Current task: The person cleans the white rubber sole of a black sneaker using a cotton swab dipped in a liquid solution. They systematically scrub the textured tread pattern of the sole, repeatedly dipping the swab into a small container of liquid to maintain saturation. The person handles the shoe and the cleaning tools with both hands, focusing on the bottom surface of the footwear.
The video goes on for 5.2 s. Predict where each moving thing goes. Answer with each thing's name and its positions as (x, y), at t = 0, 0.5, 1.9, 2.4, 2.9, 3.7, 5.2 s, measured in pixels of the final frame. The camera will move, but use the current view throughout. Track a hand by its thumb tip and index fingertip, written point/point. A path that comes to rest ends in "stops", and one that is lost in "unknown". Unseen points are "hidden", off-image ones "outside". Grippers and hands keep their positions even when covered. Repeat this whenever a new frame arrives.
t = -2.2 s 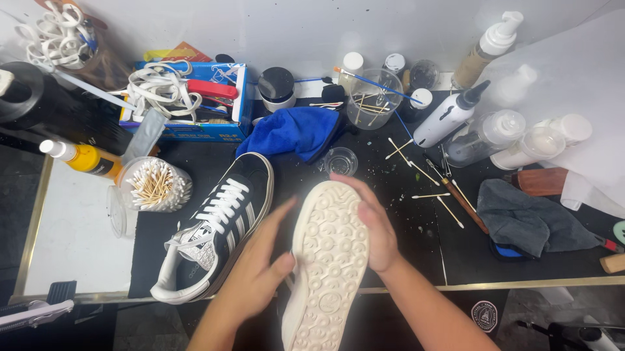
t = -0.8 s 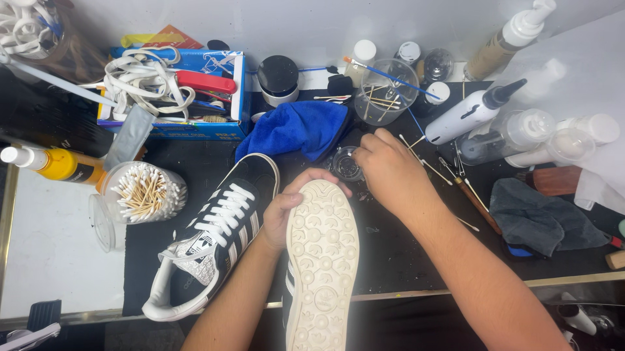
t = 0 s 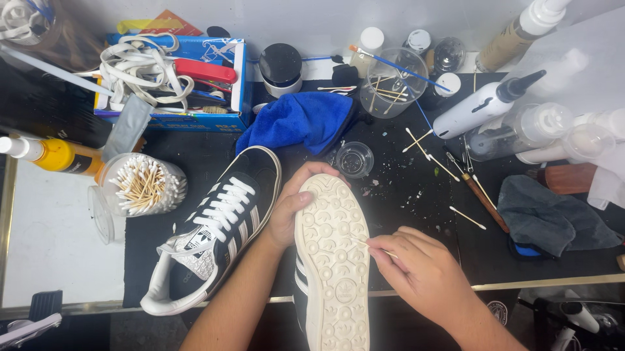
wooden cotton swab: (374, 247) (368, 243) (373, 153) (369, 157) (376, 246) (388, 213) (392, 134)
right hand: (373, 254)/(373, 243) (368, 251)/(366, 240) (364, 159)/(365, 152) (364, 162)/(367, 158) (361, 245)/(375, 240) (370, 214)/(379, 211) (399, 145)/(414, 124)

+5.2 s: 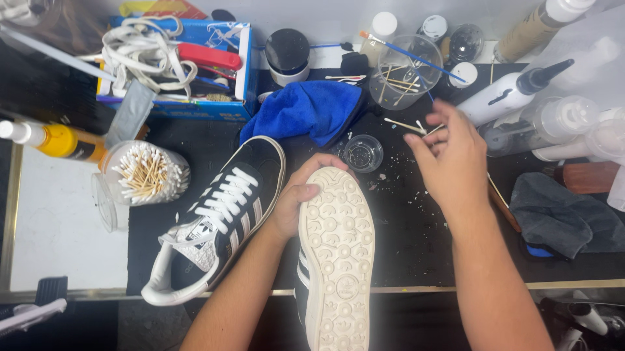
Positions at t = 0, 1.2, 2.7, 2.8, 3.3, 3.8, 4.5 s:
wooden cotton swab: hidden (461, 217) (383, 241) (379, 238) stops
right hand: (412, 137)/(429, 115) (452, 216)/(458, 207) (374, 244)/(374, 231) stops

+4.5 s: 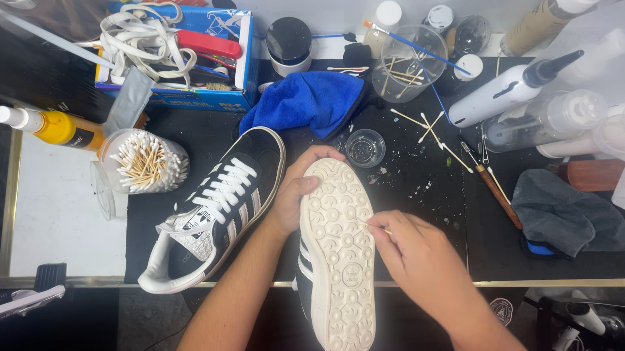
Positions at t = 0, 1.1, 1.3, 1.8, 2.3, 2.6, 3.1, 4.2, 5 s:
black sneaker with white stripes and white sole: (337, 251) (337, 251) (336, 252) (336, 252) (334, 251) (335, 253) (334, 254) (333, 256) (358, 257)
wooden cotton swab: (382, 229) (376, 230) (372, 225) (375, 235) (379, 234) (381, 264) (380, 270) (385, 271) (455, 211)
left hand: (314, 182)/(339, 158) (313, 183)/(340, 157) (312, 179)/(339, 156) (313, 179)/(340, 156) (312, 179)/(338, 157) (310, 179)/(338, 156) (311, 180)/(337, 157) (309, 181)/(335, 156) (392, 201)/(361, 150)
right hand: (373, 236)/(375, 224) (374, 232)/(373, 222) (370, 228)/(370, 221) (374, 240)/(374, 230) (378, 241)/(380, 233) (380, 270)/(381, 260) (377, 287)/(369, 277) (392, 270)/(394, 262) (366, 285)/(388, 214)

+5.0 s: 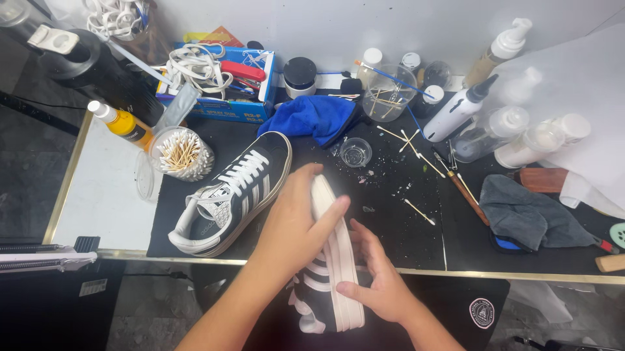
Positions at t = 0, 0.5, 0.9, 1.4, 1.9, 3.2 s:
black sneaker with white stripes and white sole: (326, 258) (353, 245) (356, 232) (353, 202) (306, 278) (280, 231)
black sneaker with white stripes and white sole: (232, 195) (216, 211) (232, 232) (242, 236) hidden (224, 262)
left hand: (344, 201)/(317, 163) (178, 251)/(166, 222) (250, 268)/(229, 277) (232, 237)/(223, 199) (180, 256)/(210, 208) (187, 244)/(148, 227)
right hand: (339, 287)/(355, 223) (380, 259)/(365, 218) (392, 251)/(355, 222) (385, 213)/(353, 211) (357, 251)/(321, 246) (343, 256)/(334, 247)

